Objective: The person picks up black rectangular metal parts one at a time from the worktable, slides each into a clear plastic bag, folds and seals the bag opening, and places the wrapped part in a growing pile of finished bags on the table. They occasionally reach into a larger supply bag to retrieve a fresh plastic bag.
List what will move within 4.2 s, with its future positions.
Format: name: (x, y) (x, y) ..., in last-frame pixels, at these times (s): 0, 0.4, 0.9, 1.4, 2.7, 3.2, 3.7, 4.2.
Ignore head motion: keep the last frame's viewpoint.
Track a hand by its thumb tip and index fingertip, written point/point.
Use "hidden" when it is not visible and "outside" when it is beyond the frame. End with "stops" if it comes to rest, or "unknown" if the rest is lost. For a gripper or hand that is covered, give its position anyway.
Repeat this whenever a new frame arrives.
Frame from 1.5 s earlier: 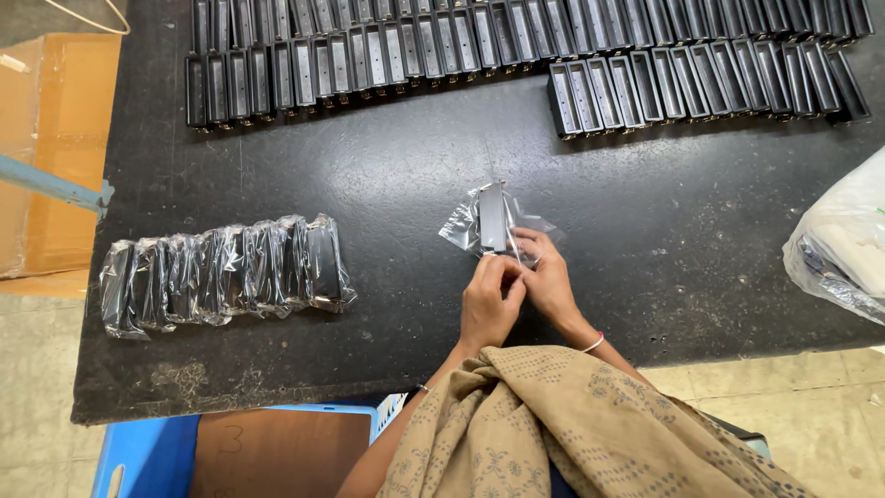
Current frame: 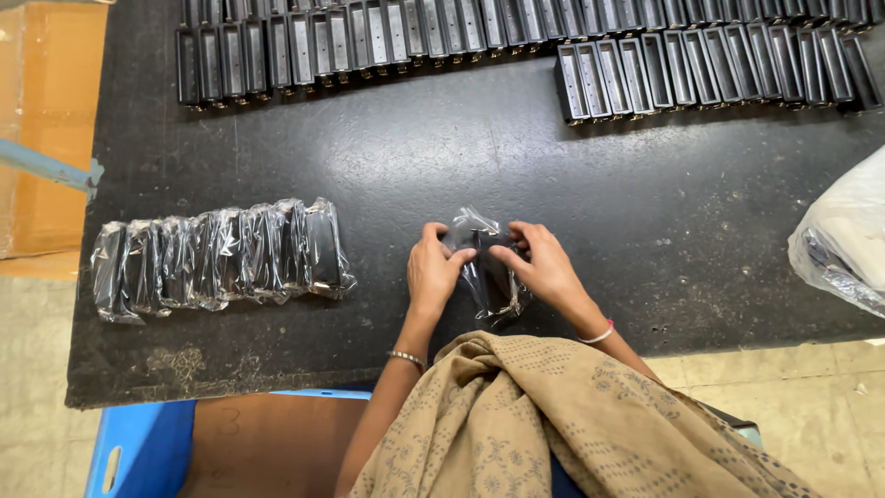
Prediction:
black rectangular part in clear plastic bag: (491, 273) (485, 271) (489, 265) (501, 283) (507, 303) (514, 310) stops
left hand: (472, 251)/(443, 231) (460, 237)/(449, 235) (497, 281)/(466, 242) (493, 258)/(483, 252) (507, 282)/(499, 276) (515, 290)/(512, 296) (523, 297)/(518, 301) (518, 303)/(522, 287)
right hand: (496, 252)/(513, 225) (479, 258)/(492, 225) (498, 258)/(488, 234) (506, 279)/(495, 250) (528, 286)/(520, 278) (529, 279)/(522, 274) (524, 293)/(511, 278) (524, 286)/(522, 276)

